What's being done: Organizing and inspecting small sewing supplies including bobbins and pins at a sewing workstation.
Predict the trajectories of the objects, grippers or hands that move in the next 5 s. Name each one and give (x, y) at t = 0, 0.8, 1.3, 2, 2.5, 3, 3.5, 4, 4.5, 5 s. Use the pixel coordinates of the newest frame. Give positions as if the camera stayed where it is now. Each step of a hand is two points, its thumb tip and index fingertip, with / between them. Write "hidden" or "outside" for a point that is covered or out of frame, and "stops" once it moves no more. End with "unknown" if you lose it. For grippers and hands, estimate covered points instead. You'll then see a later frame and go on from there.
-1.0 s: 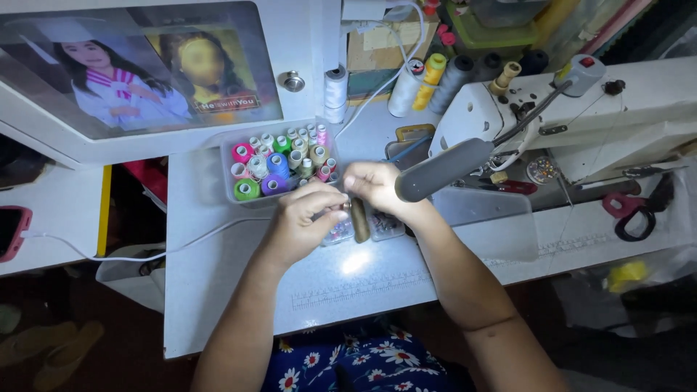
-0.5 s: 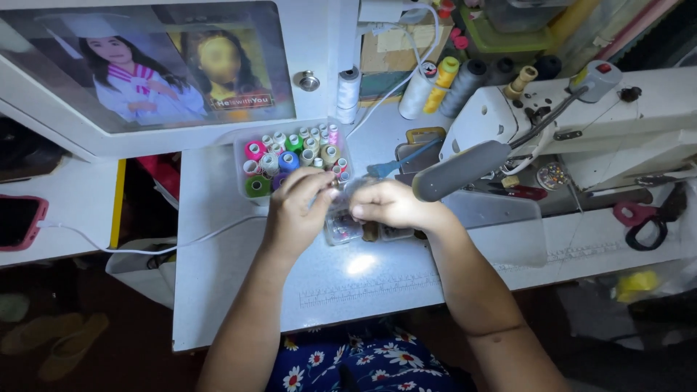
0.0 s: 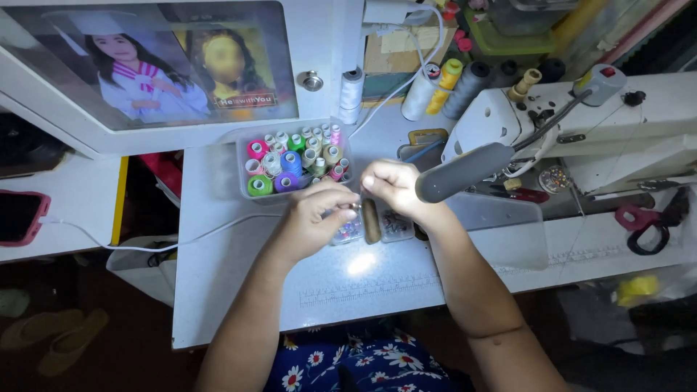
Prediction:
small metal bobbin: (356, 205) (350, 199) (347, 202) (352, 205) (357, 213) (348, 201) (363, 206) (350, 190) (343, 182) (354, 183)
gray gooseneck sewing lamp: (465, 172) (465, 172) (465, 172) (465, 172) (465, 172) (465, 172) (406, 119) stops
left hand: (349, 205)/(354, 197) (350, 202)/(351, 192) (344, 205)/(349, 196) (350, 207)/(352, 200) (356, 215)/(358, 206) (352, 208)/(350, 194) (365, 211)/(364, 199) (353, 195)/(349, 182) (344, 187)/(334, 168) (345, 183)/(342, 166)
right hand: (357, 187)/(359, 198) (354, 207)/(363, 214) (353, 207)/(352, 213) (358, 211)/(361, 223) (355, 196)/(358, 208) (372, 222)/(373, 216) (372, 126)/(366, 100) (376, 172)/(377, 139) (347, 192)/(342, 179) (351, 188)/(353, 178)

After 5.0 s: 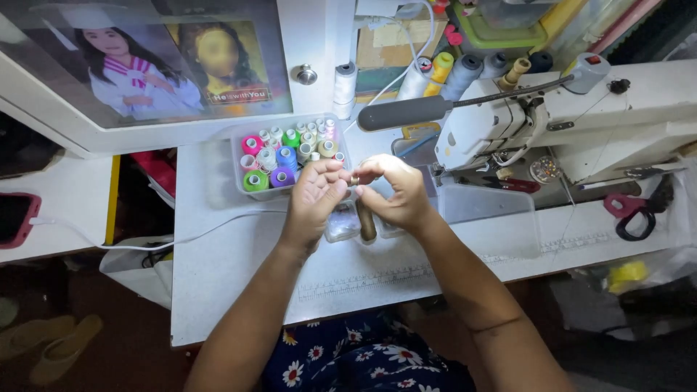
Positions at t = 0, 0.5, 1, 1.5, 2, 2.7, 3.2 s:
small metal bobbin: (354, 180) (360, 199) (358, 196) (355, 192) (356, 182) (357, 175) (359, 175)
gray gooseneck sewing lamp: (403, 113) (403, 113) (403, 113) (385, 64) (382, 57) (374, 66) (374, 67)
left hand: (345, 180)/(341, 163) (351, 187)/(354, 193) (396, 174)/(375, 121) (394, 74)/(361, 70) (392, 64)/(359, 73) (378, 71)/(357, 82) (371, 63)/(356, 84)
right hand: (351, 185)/(354, 175) (361, 199)/(360, 193) (358, 196)/(358, 182) (358, 196)/(357, 188) (356, 186)/(357, 179) (357, 176)/(360, 170) (359, 175)/(362, 169)

